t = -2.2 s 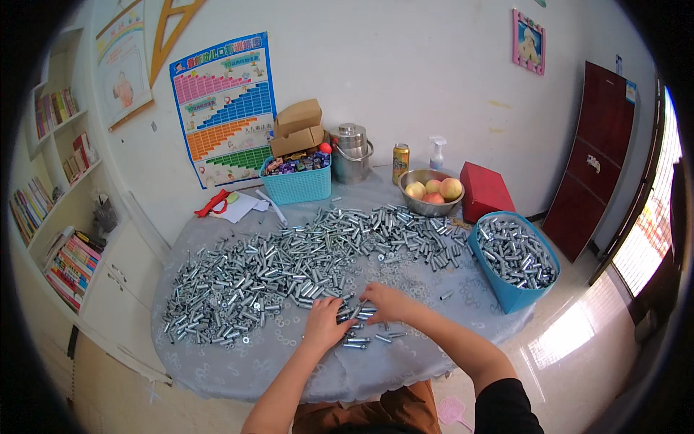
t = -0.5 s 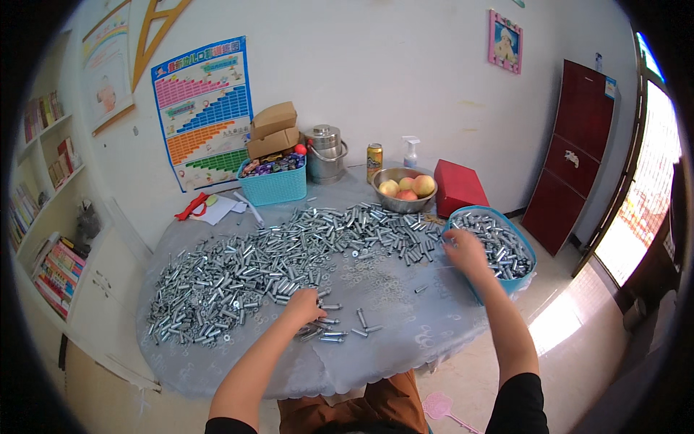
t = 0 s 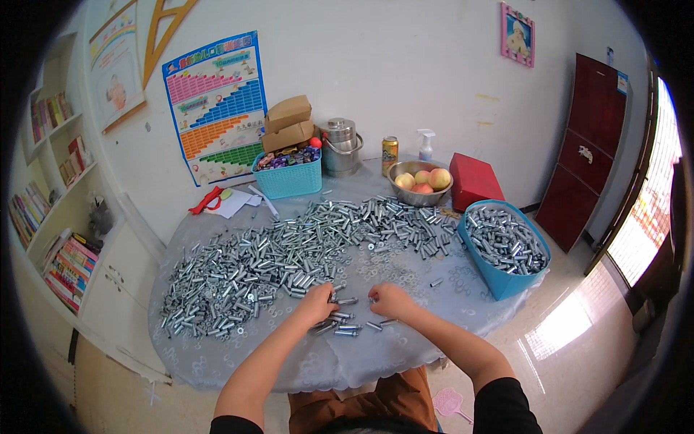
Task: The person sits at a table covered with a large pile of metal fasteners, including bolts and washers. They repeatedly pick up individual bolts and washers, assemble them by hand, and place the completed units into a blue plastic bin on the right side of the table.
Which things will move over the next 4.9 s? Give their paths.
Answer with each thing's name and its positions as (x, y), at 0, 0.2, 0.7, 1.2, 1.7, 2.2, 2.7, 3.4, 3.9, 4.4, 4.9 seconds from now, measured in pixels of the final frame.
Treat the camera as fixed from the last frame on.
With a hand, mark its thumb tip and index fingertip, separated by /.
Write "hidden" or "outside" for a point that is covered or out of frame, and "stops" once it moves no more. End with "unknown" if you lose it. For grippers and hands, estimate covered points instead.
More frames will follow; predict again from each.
handful of assembled anchor bolts: (331, 301) (329, 295) (298, 309) (313, 325) (307, 316) (425, 261) (482, 236) hidden hidden hidden hidden
left hand: (338, 307)/(331, 296) (334, 300)/(330, 291) (310, 321)/(301, 310) (318, 337)/(312, 325) (315, 322)/(308, 320) (436, 254)/(424, 258) (489, 234)/(487, 233) (316, 301)/(316, 292) (333, 332)/(333, 304) (333, 328)/(327, 316) (324, 316)/(319, 308)
right hand: (372, 307)/(372, 297) (363, 304)/(359, 295) (349, 311)/(345, 301) (342, 298)/(339, 285) (348, 290)/(350, 283) (465, 240)/(466, 239) (517, 243)/(522, 235) (383, 306)/(376, 293) (357, 331)/(344, 312) (347, 326)/(344, 314) (350, 313)/(350, 301)

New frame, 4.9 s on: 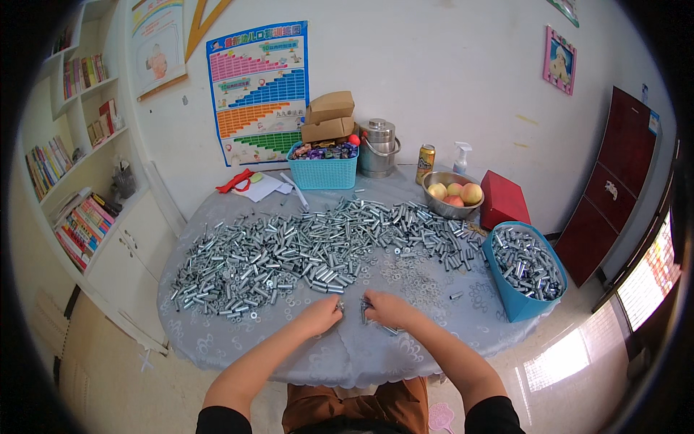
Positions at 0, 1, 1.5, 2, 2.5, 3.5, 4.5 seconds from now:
handful of assembled anchor bolts: (367, 311) (477, 264) (545, 258) hidden hidden hidden hidden
small bunch of anchor bolts: (339, 308) (442, 276) (490, 240) hidden hidden hidden hidden
left hand: (341, 312)/(337, 304) (449, 277)/(451, 275) (493, 247)/(489, 230) (335, 290)/(341, 287) (320, 301)/(324, 298) (321, 266)/(323, 264) (366, 288)/(364, 287)
right hand: (367, 313)/(369, 301) (470, 261)/(472, 271) (541, 258)/(545, 248) (407, 330)/(408, 316) (414, 285)/(412, 276) (384, 281)/(381, 274) (407, 276)/(408, 269)

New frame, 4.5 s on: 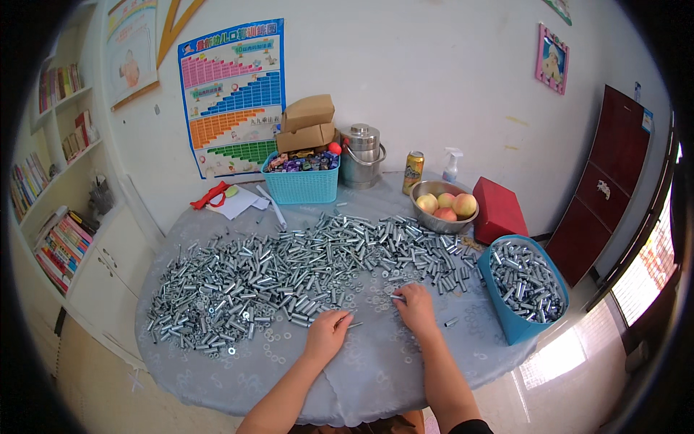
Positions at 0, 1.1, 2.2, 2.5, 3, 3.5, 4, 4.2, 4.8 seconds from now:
steel anchor bolt: (397, 297) (354, 321) (345, 319) (346, 319) (347, 317) (348, 319) (349, 320) (352, 314) (347, 311)
right hand: (394, 301)/(394, 293) (351, 334)/(349, 320) (379, 307)/(381, 303) (364, 315)/(367, 311) (360, 320)/(360, 313) (359, 316)/(358, 312) (356, 323)/(356, 316) (362, 316)/(361, 309) (401, 296)/(406, 291)

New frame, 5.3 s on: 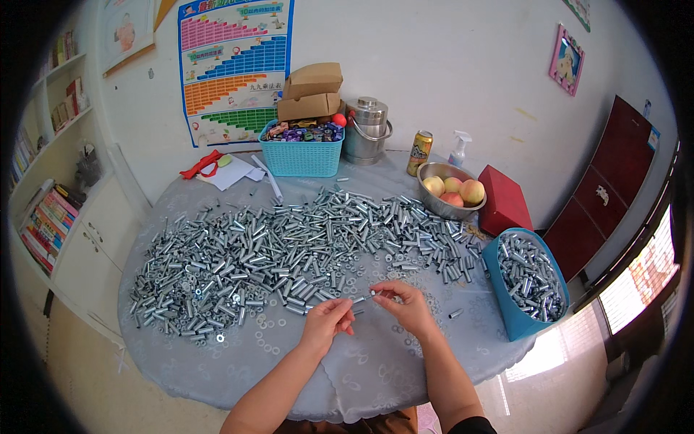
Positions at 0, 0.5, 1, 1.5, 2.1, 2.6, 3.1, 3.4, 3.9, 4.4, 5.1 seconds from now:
steel anchor bolt: (357, 302) (363, 305) (355, 298) (362, 311) (360, 337) stops
steel anchor bolt: (358, 312) (358, 313) (358, 313) (356, 311) (354, 308) (369, 294) (369, 294) (354, 303) (338, 300) (343, 301) (351, 303)
steel anchor sleeve: hidden hidden hidden hidden hidden (286, 287) (348, 305) (347, 305) (336, 298) (339, 298) (346, 303)
left hand: (348, 301)/(351, 307) (352, 304)/(355, 309) (344, 299)/(348, 305) (353, 313)/(354, 312) (345, 316)/(343, 311) (289, 291)/(284, 287) (348, 310)/(346, 302) (354, 313)/(350, 303) (343, 306)/(342, 292) (344, 304)/(341, 291) (337, 300)/(337, 299)
right hand: (378, 299)/(375, 288) (378, 298)/(376, 301) (381, 291)/(368, 296) (372, 302)/(369, 300) (366, 310)/(365, 303) (369, 300)/(371, 285) (371, 296)/(379, 277) (361, 305)/(360, 292) (395, 295)/(395, 288) (386, 301)/(388, 294) (365, 305)/(363, 299)

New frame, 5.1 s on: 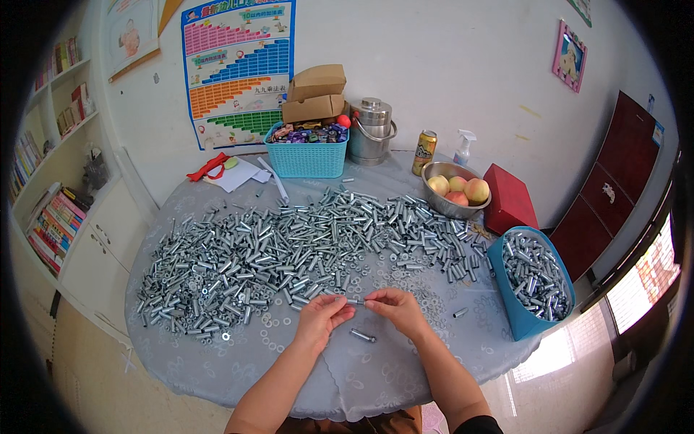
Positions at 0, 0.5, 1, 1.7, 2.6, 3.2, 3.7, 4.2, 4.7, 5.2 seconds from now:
steel anchor bolt: (355, 303) (360, 303) (342, 295) (353, 297) (355, 296) (358, 297) (362, 320) (359, 326) stops
steel anchor sleeve: (350, 303) (357, 304) (338, 296) (349, 298) (351, 297) (354, 298) (360, 320) (356, 326) stops
left hand: (341, 299)/(341, 299) (349, 305)/(351, 306) (333, 296)/(336, 294) (341, 299)/(344, 299) (341, 299)/(344, 298) (344, 301)/(345, 299) (319, 291)/(315, 286) (316, 292)/(311, 286) (320, 291)/(315, 282) (318, 283)/(317, 270)
right hand: (369, 304)/(367, 299) (373, 300)/(368, 292) (416, 275)/(415, 269) (382, 295)/(382, 283) (382, 289)/(372, 297) (377, 296)/(371, 296) (368, 326)/(365, 314) (371, 311)/(367, 303) (378, 272)/(374, 264) (363, 252)/(359, 248)

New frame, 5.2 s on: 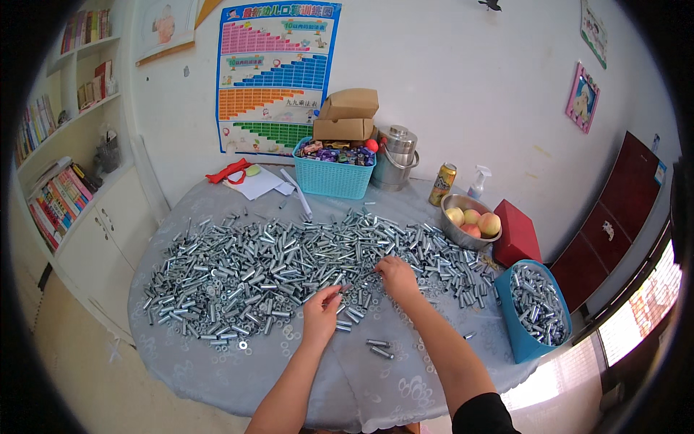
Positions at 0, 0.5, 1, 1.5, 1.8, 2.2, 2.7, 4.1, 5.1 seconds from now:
steel anchor bolt: (376, 270) (386, 301) (367, 310) (356, 307) (356, 309) (356, 306) (356, 309) (363, 307) (366, 304)
left hand: (340, 299)/(340, 287) (341, 305)/(345, 291) (361, 317)/(363, 300) (365, 317)/(361, 293) (362, 314)/(358, 293) (358, 312)/(354, 294) (357, 311)/(353, 295) (349, 307)/(350, 305) (354, 310)/(357, 306)
right hand: (382, 273)/(379, 269) (388, 299)/(388, 290) (381, 313)/(379, 307) (391, 305)/(390, 295) (379, 318)/(384, 312) (371, 320)/(374, 313) (366, 320)/(368, 313) (376, 311)/(379, 303) (385, 303)/(383, 294)

